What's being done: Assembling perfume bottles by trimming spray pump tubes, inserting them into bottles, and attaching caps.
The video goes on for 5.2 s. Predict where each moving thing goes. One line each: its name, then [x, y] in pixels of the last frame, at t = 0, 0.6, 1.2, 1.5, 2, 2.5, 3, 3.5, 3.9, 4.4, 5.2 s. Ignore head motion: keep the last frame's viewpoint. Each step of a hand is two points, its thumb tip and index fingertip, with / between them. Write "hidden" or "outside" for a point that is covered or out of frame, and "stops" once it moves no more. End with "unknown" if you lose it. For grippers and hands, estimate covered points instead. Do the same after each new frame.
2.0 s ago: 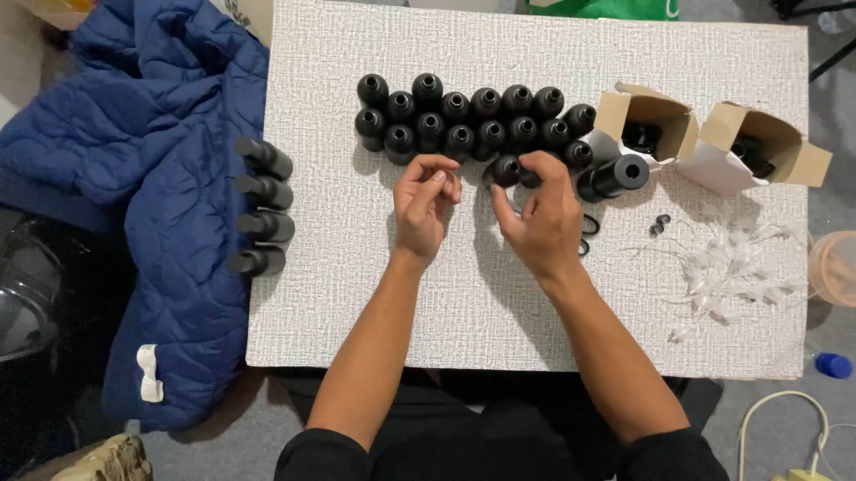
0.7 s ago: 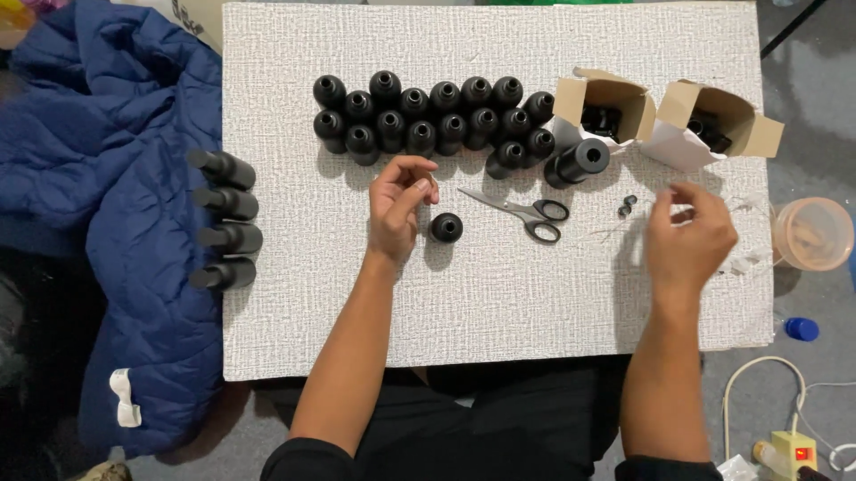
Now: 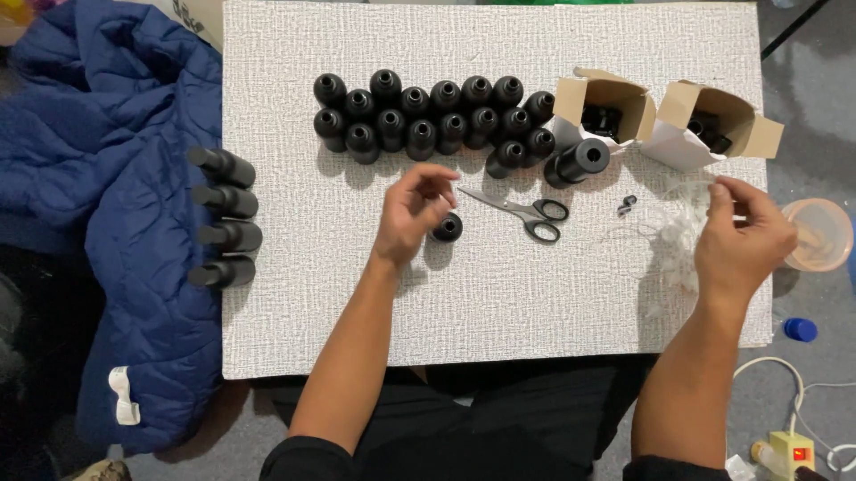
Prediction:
small black perfume bottle: [448, 227] [422, 217] [409, 210] stops
black-handled scissors: [520, 214] [520, 214] [520, 214] [520, 214] [521, 217] [527, 209] [512, 207] [492, 219] [485, 224] [486, 221] [488, 217]
clear spray pump with tube: [709, 187] [743, 202] [512, 237] [498, 238] [484, 255] [491, 262] [491, 248] [489, 247] [513, 252] stops
left hand: [449, 202]/[455, 181] [457, 210]/[455, 200] [440, 192]/[435, 187] [502, 223]/[499, 206] [487, 212]/[499, 203] [476, 206]/[485, 205] [478, 201]/[482, 194] stops
right hand: [721, 186]/[716, 178] [771, 187]/[782, 185] [543, 223]/[548, 214] [502, 219]/[505, 218] [537, 231]/[547, 215] [541, 238]/[548, 222] [501, 237]/[511, 222] [482, 256]/[498, 241] [478, 254]/[494, 245] [482, 252]/[496, 243] [486, 248]/[500, 247]

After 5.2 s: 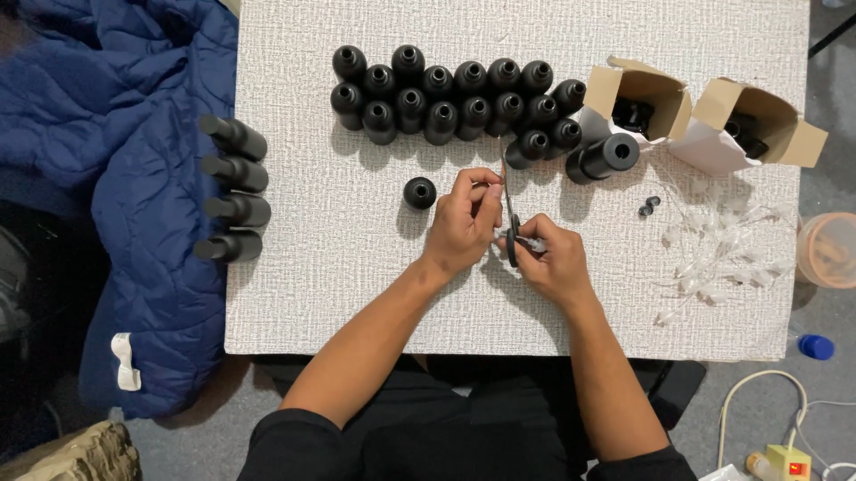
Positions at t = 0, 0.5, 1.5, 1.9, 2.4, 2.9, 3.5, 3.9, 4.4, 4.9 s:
small black perfume bottle: [420, 194] [420, 194] [420, 194] [420, 194] [420, 194] [420, 194] [451, 180] [454, 183] [456, 183] [461, 190]
black-handled scissors: [510, 208] [533, 203] [541, 202] [536, 203] [522, 193] stops
clear spray pump with tube: [531, 243] [552, 229] [578, 230] [579, 213] [557, 211] [581, 184] [549, 191] [540, 192] [542, 193] [553, 196]
left hand: [495, 190]/[500, 186] [501, 195]/[504, 195] [494, 192]/[495, 197] [494, 198]/[496, 202] [500, 204]/[504, 203] [460, 206]/[467, 180] [472, 183]/[450, 157] [483, 183]/[456, 162] [494, 187]/[456, 166] [502, 195]/[483, 172]
right hand: [501, 240]/[514, 240] [534, 239]/[538, 225] [554, 242]/[573, 209] [559, 228]/[570, 222] [543, 223]/[557, 184] [587, 185]/[585, 169] [556, 190]/[553, 174] [545, 189]/[543, 181] [544, 188]/[555, 183] [568, 191]/[567, 182]

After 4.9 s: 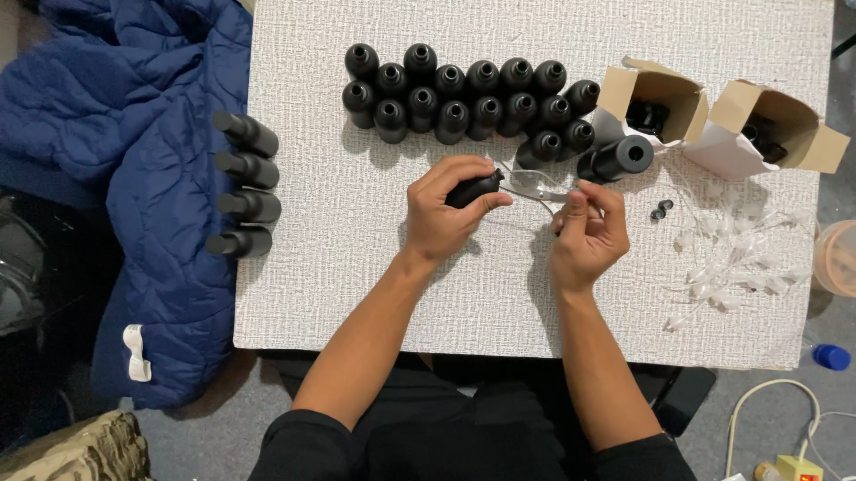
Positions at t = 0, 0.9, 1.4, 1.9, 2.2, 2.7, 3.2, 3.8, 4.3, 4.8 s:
small black perfume bottle: [472, 190] [482, 207] stops
clear spray pump with tube: [564, 198] [548, 207] [531, 222] [528, 223] [523, 215] [518, 209] [524, 208] [526, 204] [526, 209] [518, 210]
left hand: [513, 196]/[494, 172] [523, 228]/[509, 198] [524, 234]/[509, 199] [521, 228]/[508, 198] [519, 231]/[509, 202] [522, 232]/[505, 195] [522, 238]/[503, 201] [511, 225]/[506, 197] [518, 233]/[512, 202] [518, 230]/[512, 202]
right hand: [580, 193]/[580, 184] [559, 199]/[555, 190] [533, 206]/[533, 197] [532, 206]/[533, 192] [525, 207]/[526, 196] [521, 210]/[526, 196] [523, 211]/[531, 198] [526, 208]/[534, 202] [521, 212]/[532, 213] [519, 211]/[520, 200]

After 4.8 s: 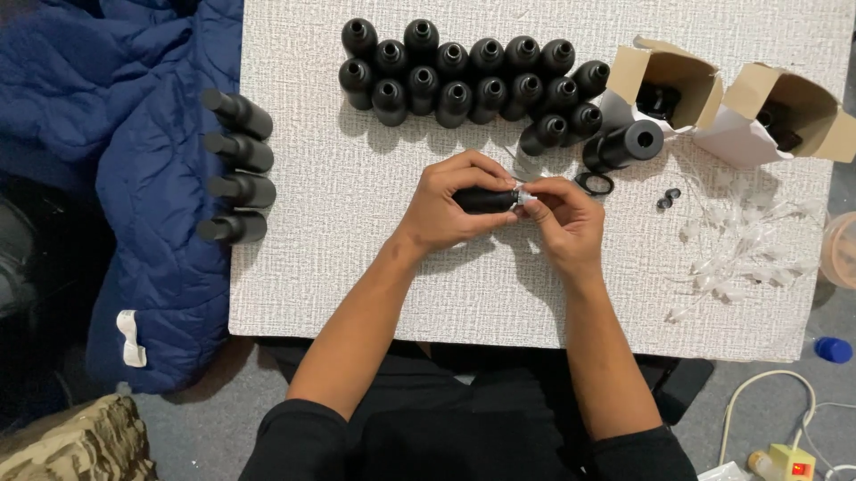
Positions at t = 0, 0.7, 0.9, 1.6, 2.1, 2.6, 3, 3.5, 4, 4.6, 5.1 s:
small black perfume bottle: [483, 200] [482, 200] [482, 201] [490, 197] [482, 176] [484, 178] [481, 178] [482, 178] [486, 179] [489, 185] [486, 191]
clear spray pump with tube: [522, 198] [515, 200] [514, 201] [524, 191] [504, 167] [496, 171] [495, 171] [506, 167] [512, 170] [521, 177] [518, 183]
small black collar cap: hidden hidden hidden hidden hidden hidden [671, 103] [607, 156] [548, 183] [545, 181] [531, 184]
left hand: [521, 218]/[515, 189] [514, 216]/[509, 191] [517, 214]/[514, 190] [524, 203]/[521, 184] [509, 181]/[501, 161] [502, 183]/[496, 169] [501, 180]/[497, 165] [511, 178]/[505, 164] [518, 181]/[511, 164] [523, 188]/[518, 171] [521, 191]/[517, 176]
right hand: [522, 198]/[524, 188] [515, 199]/[520, 193] [512, 199]/[516, 190] [527, 188]/[524, 180] [699, 88]/[697, 76] [682, 113]/[683, 108] [678, 102]/[677, 91] [597, 167]/[616, 161] [537, 195]/[552, 188] [535, 190]/[557, 180] [526, 194]/[542, 182]

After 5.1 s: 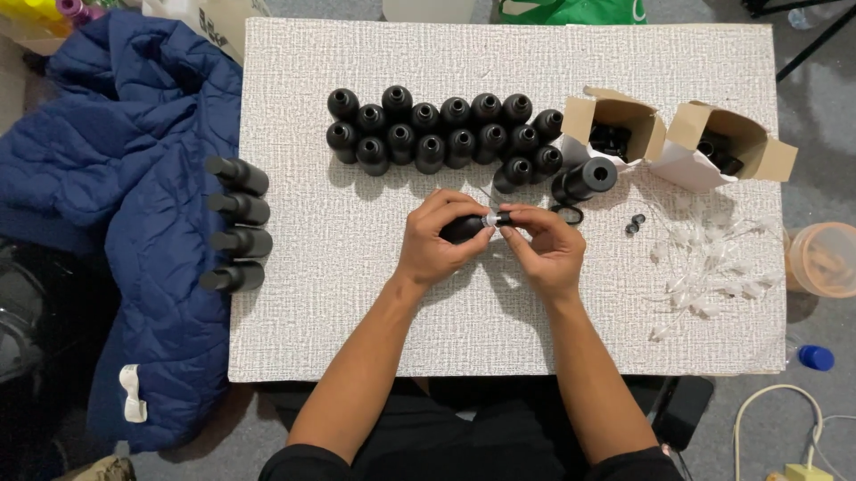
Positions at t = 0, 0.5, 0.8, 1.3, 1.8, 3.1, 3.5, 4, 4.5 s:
small black collar cap: [503, 219] [509, 214] [500, 219] [496, 223] [494, 224] [494, 227] [490, 229] [487, 221] [485, 217]
right hand: [500, 229]/[512, 217] [508, 222]/[517, 203] [498, 227]/[506, 211] [500, 230]/[501, 221] [494, 229]/[498, 215] [493, 228]/[495, 219] [493, 230]/[494, 223] [497, 223]/[502, 210] [566, 193]/[620, 167]

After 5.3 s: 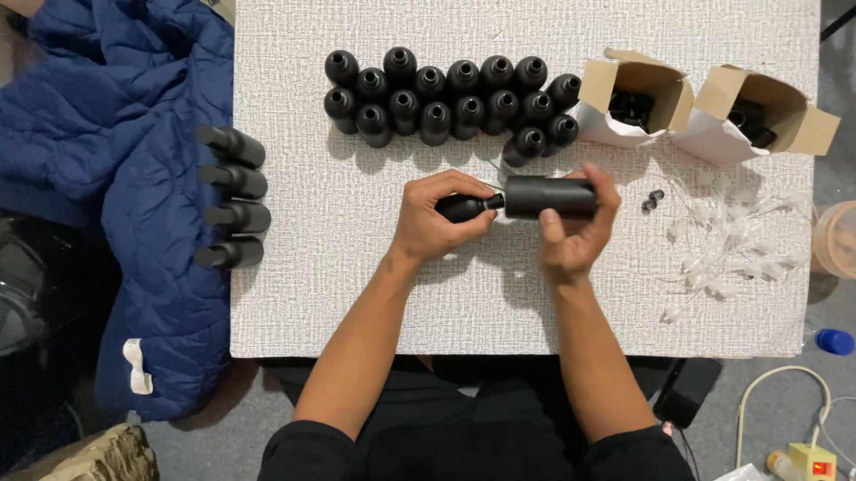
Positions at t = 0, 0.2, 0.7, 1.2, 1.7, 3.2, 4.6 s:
small black perfume bottle: [460, 207] [460, 210] [461, 210] [458, 209] [457, 210] [447, 224] [450, 229]
small black collar cap: [495, 202] [495, 206] [496, 209] [494, 206] [491, 208] [480, 229] [478, 238]
black cylindrical pressing tool: [551, 198] [548, 201] [549, 201] [548, 199] [542, 197] [522, 237] [517, 247]
left hand: [495, 211]/[489, 197] [496, 216]/[490, 201] [494, 220]/[491, 205] [492, 219]/[489, 201] [490, 220]/[487, 205] [438, 202]/[463, 217] [444, 195]/[483, 214]
right hand: [550, 210]/[596, 165] [546, 211]/[588, 162] [555, 209]/[585, 159] [565, 199]/[571, 156] [560, 192]/[564, 156] [518, 239]/[513, 211] [560, 205]/[497, 213]

